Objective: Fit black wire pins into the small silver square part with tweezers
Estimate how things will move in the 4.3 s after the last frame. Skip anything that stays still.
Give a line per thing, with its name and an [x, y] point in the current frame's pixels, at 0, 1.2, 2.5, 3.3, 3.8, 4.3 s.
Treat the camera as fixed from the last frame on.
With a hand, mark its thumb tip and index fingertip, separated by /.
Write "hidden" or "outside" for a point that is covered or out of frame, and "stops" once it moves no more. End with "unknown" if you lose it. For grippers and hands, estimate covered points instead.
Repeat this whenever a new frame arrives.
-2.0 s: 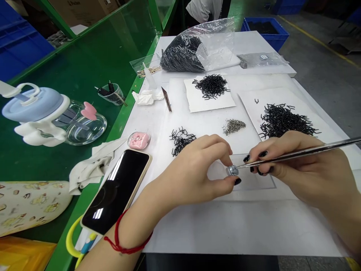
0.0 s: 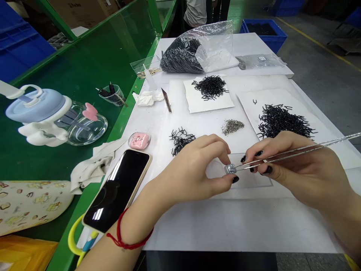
metal tweezers: [298, 151] [287, 121] [289, 160] [292, 158] stops
right hand: [254, 169]/[262, 164] [249, 129]/[252, 127] [262, 168]/[270, 165] [257, 171]/[265, 166] [259, 171]/[267, 168] [259, 174]/[264, 171]

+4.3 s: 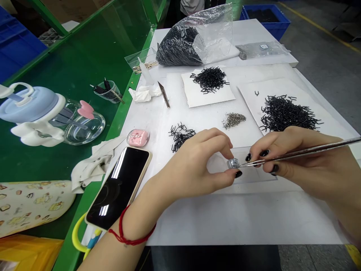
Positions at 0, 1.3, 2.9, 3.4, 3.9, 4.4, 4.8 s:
metal tweezers: [301, 152] [300, 152] [303, 123] [288, 130] [310, 123] stops
black U-shaped wire piece: hidden hidden hidden [192, 139] [238, 153] [253, 173] [265, 159]
left hand: [233, 170]/[231, 164] [233, 171]/[230, 164] [186, 128]/[195, 127] [198, 138]/[197, 141] [239, 161]/[235, 160] [252, 180]/[270, 177] [240, 175]/[236, 144]
right hand: [262, 169]/[268, 165] [263, 167]/[273, 165] [307, 119]/[293, 127] [285, 115]/[280, 129] [279, 179]/[294, 164] [263, 180]/[257, 180] [271, 159]/[270, 166]

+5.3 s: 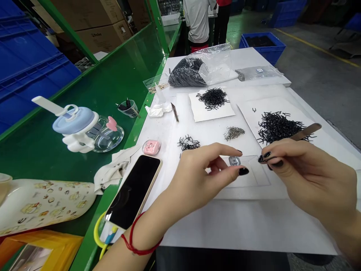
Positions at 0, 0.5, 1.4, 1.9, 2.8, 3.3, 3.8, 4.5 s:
small silver square part: [234, 161] [239, 165] [238, 169] [237, 169] [235, 170] [232, 170] [235, 169] [235, 170]
black U-shaped wire piece: [265, 160] [257, 162] [249, 166] [248, 166] [246, 166] [246, 165] [260, 160] [267, 165]
left hand: [243, 169]/[240, 159] [249, 177]/[246, 167] [239, 179]/[243, 176] [240, 180]/[240, 177] [240, 180]/[239, 174] [242, 178]/[237, 174] [242, 179]/[238, 174] [235, 172]/[238, 167]
right hand: [268, 161]/[267, 162] [260, 165]/[254, 165] [250, 169]/[247, 165] [251, 167]/[248, 169] [244, 168]/[240, 169] [244, 166]/[242, 171] [260, 165]/[260, 165] [275, 159]/[274, 170]

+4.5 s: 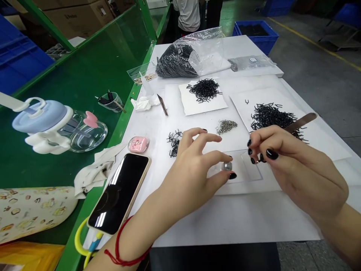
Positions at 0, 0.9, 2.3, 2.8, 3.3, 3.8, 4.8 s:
small silver square part: [227, 166] [209, 179] stops
black U-shaped wire piece: [259, 160] [251, 174] [249, 170] [252, 171] [251, 169] [249, 171] [249, 174]
left hand: [226, 169]/[230, 163] [235, 180]/[252, 184] [238, 175]/[251, 177] [242, 175]/[254, 177] [239, 175]/[250, 173] [239, 176]/[248, 176] [238, 178]/[251, 179]
right hand: [268, 154]/[267, 166] [255, 172]/[251, 179] [256, 167]/[252, 178] [259, 165]/[253, 177] [260, 164]/[254, 179] [257, 167]/[251, 178] [258, 172]/[253, 180]

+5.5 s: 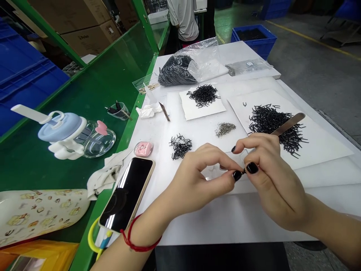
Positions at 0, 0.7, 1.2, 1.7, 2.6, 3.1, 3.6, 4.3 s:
metal tweezers: [280, 129] [280, 129] [280, 129] [280, 129] [248, 120] [240, 118] [247, 115] [242, 128]
small silver square part: [208, 178] [208, 178] [208, 178] [208, 178] [220, 167] [219, 166] [221, 165] [216, 169]
left hand: [232, 176]/[244, 177] [231, 176]/[243, 175] [229, 177]/[243, 176] [223, 167]/[234, 167] [222, 174]/[219, 170] [220, 174]/[219, 167] [219, 169]/[220, 165] [211, 174]/[217, 170]
right hand: [251, 168]/[246, 177] [248, 167]/[244, 176] [246, 169]/[242, 178] [317, 112]/[314, 118] [241, 131]/[238, 130] [225, 132]/[228, 129] [232, 130]/[235, 128] [230, 148]/[227, 146]

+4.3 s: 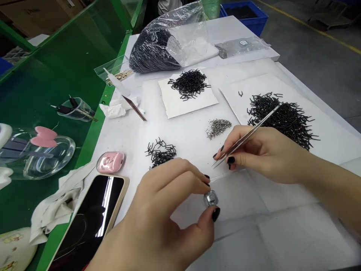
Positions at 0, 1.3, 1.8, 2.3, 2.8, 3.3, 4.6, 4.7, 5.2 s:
metal tweezers: [248, 135] [256, 140] [259, 146] [250, 147] [276, 139] [273, 171] hidden hidden hidden
left hand: [204, 205]/[212, 203] [221, 240]/[203, 201] [212, 218]/[211, 203] [203, 215]/[200, 209] unknown
right hand: [228, 158]/[224, 157] [227, 156]/[223, 158] [225, 162]/[224, 161] [225, 162]/[220, 163] [240, 155]/[246, 152] [248, 179]/[256, 172] [242, 185]/[250, 185] [242, 186]/[250, 185] [243, 188]/[253, 185]

